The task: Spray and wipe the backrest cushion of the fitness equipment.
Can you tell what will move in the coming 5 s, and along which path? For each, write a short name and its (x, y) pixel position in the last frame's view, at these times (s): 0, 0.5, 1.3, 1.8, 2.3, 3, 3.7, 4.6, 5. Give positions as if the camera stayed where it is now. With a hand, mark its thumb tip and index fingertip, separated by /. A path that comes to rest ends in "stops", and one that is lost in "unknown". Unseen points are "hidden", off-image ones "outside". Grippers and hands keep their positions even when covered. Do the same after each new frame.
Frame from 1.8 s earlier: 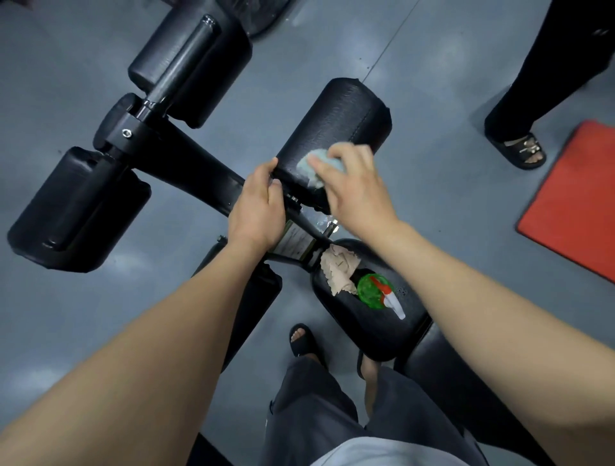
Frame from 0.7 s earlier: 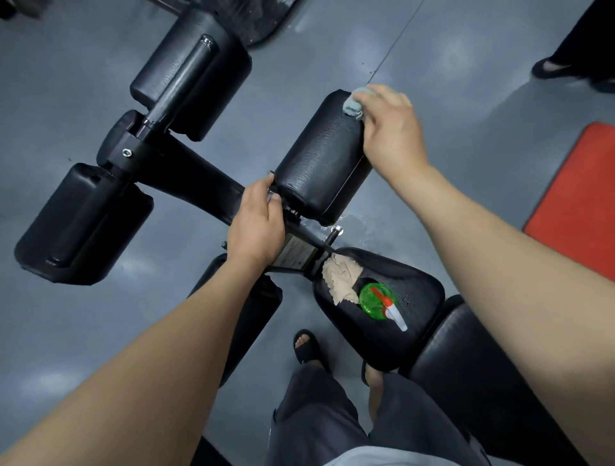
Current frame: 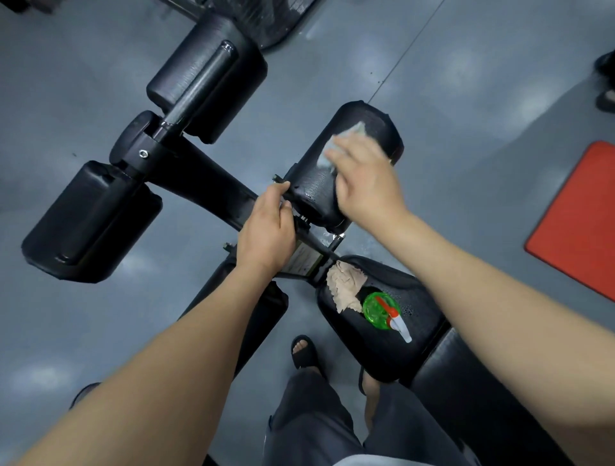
light blue cloth: (339, 144) (349, 128) (312, 197) (310, 181) (330, 196) (393, 154) (389, 127) (339, 158) (341, 137)
right hand: (350, 170)/(332, 153) (361, 154)/(342, 138) (319, 208)/(303, 198) (322, 189)/(306, 179) (347, 218)/(330, 207) (395, 165)/(393, 162) (393, 134)/(390, 120) (355, 175)/(335, 158) (356, 158)/(335, 145)

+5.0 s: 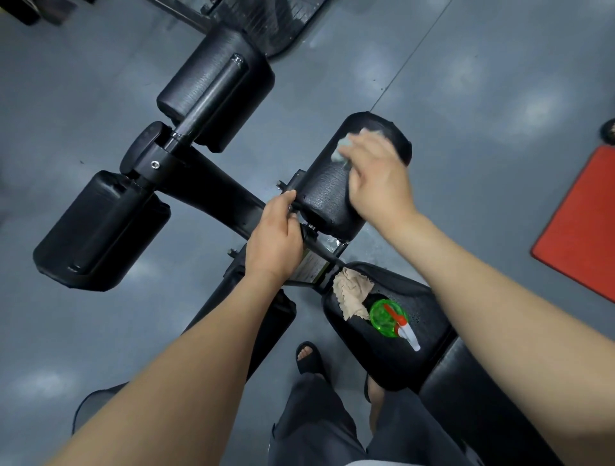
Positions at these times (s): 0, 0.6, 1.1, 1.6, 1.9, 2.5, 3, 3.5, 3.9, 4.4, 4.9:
light blue cloth: (350, 146) (350, 163) (345, 196) (386, 136) (395, 166) (358, 147) (374, 115) (381, 123) (358, 142) (319, 208) (343, 201)
right hand: (365, 167)/(344, 154) (361, 177)/(352, 168) (360, 211)/(354, 202) (400, 144)/(393, 142) (399, 180)/(398, 173) (368, 160)/(357, 152) (385, 114)/(373, 112) (393, 133)/(379, 127) (370, 147)/(360, 141) (333, 218)/(319, 210) (355, 212)/(349, 203)

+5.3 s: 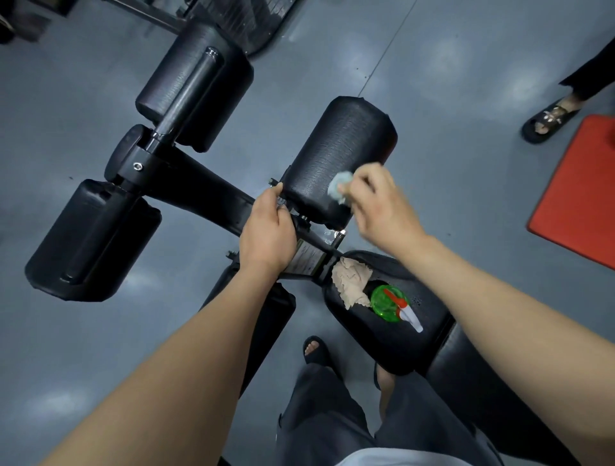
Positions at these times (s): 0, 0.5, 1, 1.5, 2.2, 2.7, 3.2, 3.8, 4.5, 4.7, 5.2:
light blue cloth: (340, 186) (383, 123) (345, 105) (342, 99) (342, 103) (316, 179) (321, 193) (329, 160) (342, 153) (333, 156) (324, 148)
right hand: (356, 198)/(348, 187) (395, 136)/(386, 124) (363, 105)/(348, 106) (358, 101)/(342, 102) (357, 110)/(340, 106) (341, 203)/(313, 194) (342, 213)/(317, 207) (346, 146)/(334, 147) (362, 141)/(370, 118) (346, 149)/(344, 135) (335, 146)/(337, 144)

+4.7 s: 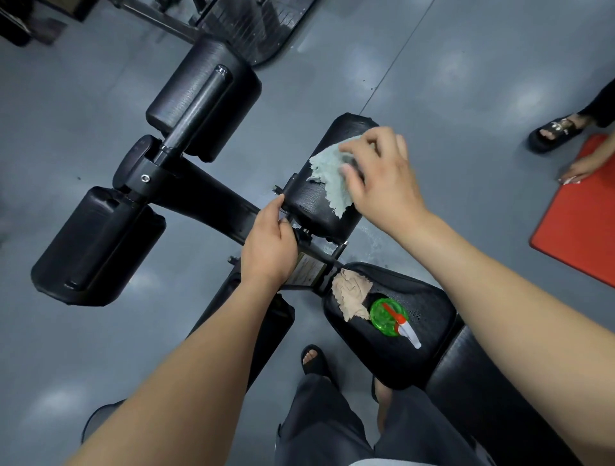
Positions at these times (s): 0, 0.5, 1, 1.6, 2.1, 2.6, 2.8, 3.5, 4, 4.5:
light blue cloth: (335, 173) (327, 164) (339, 145) (347, 156) (378, 133) (352, 123) (350, 124) (338, 124) (352, 124) (344, 119)
right hand: (349, 167)/(347, 153) (338, 163)/(340, 161) (347, 141)/(354, 142) (359, 159)/(354, 151) (390, 146)/(384, 133) (363, 127)/(353, 113) (361, 124)/(349, 112) (353, 136)/(336, 124) (369, 144)/(354, 127) (354, 137)/(344, 119)

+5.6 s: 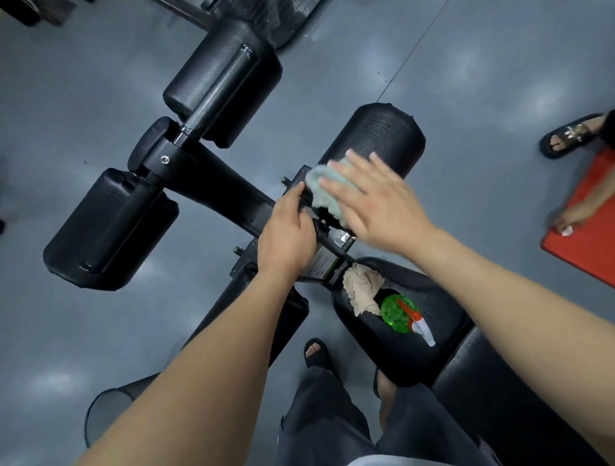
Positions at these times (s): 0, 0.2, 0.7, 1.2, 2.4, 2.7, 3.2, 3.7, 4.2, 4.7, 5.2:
light blue cloth: (328, 189) (371, 120) (403, 121) (320, 194) (322, 164) (319, 163) (332, 212) (269, 296) (212, 327) (202, 349) (234, 341)
left hand: (302, 206)/(305, 181) (299, 208)/(299, 181) (299, 208)/(297, 181) (301, 209)/(304, 181) (300, 210)/(302, 186) (295, 212)/(297, 194) (294, 218)/(306, 214) (234, 285)/(245, 285) (160, 328)/(148, 327) (168, 335)/(162, 301) (221, 361)/(205, 366)
right hand: (349, 202)/(328, 178) (381, 131)/(372, 107) (414, 125)/(402, 111) (344, 211)/(324, 196) (347, 179)/(328, 169) (341, 181)/(316, 173) (353, 222)/(345, 208) (282, 279)/(264, 261) (216, 328)/(250, 322) (194, 334)/(206, 336) (216, 318)/(225, 299)

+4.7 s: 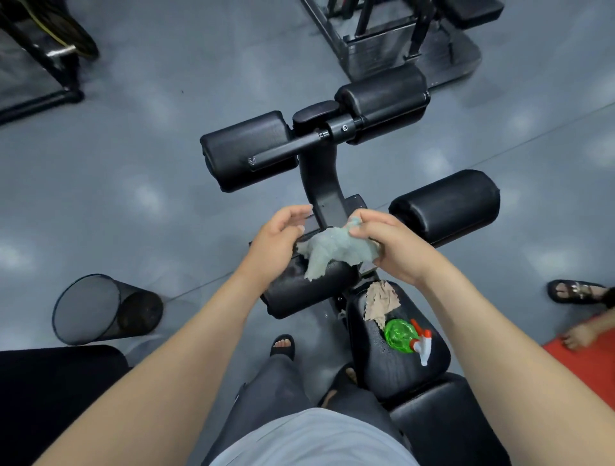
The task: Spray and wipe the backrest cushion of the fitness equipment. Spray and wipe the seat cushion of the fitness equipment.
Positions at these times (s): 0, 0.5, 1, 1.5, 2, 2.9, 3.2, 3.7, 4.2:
light blue cloth: (336, 247) (340, 259) (320, 276) (330, 268) (306, 274) stops
beige cloth: (381, 302) (381, 302) (381, 302) (381, 302) (381, 302) (381, 302) (381, 302) (383, 301) (357, 331)
green spray bottle: (405, 336) (405, 336) (405, 336) (405, 336) (405, 336) (405, 336) (405, 336) (407, 339) (418, 388)
left hand: (300, 232)/(313, 208) (334, 264)/(317, 264) (300, 247)/(302, 240) (290, 263)/(283, 270) (286, 248)/(275, 233) (392, 307)/(395, 301) (387, 320)/(391, 308) (375, 311)/(375, 303) (364, 339)/(354, 341)
right hand: (348, 233)/(358, 236) (355, 234)/(358, 228) (342, 265)/(363, 265) (353, 242)/(360, 254) (332, 283)/(340, 298) (438, 316)/(438, 326) (428, 362)/(431, 333) (410, 333)/(412, 332) (411, 360)/(411, 349)

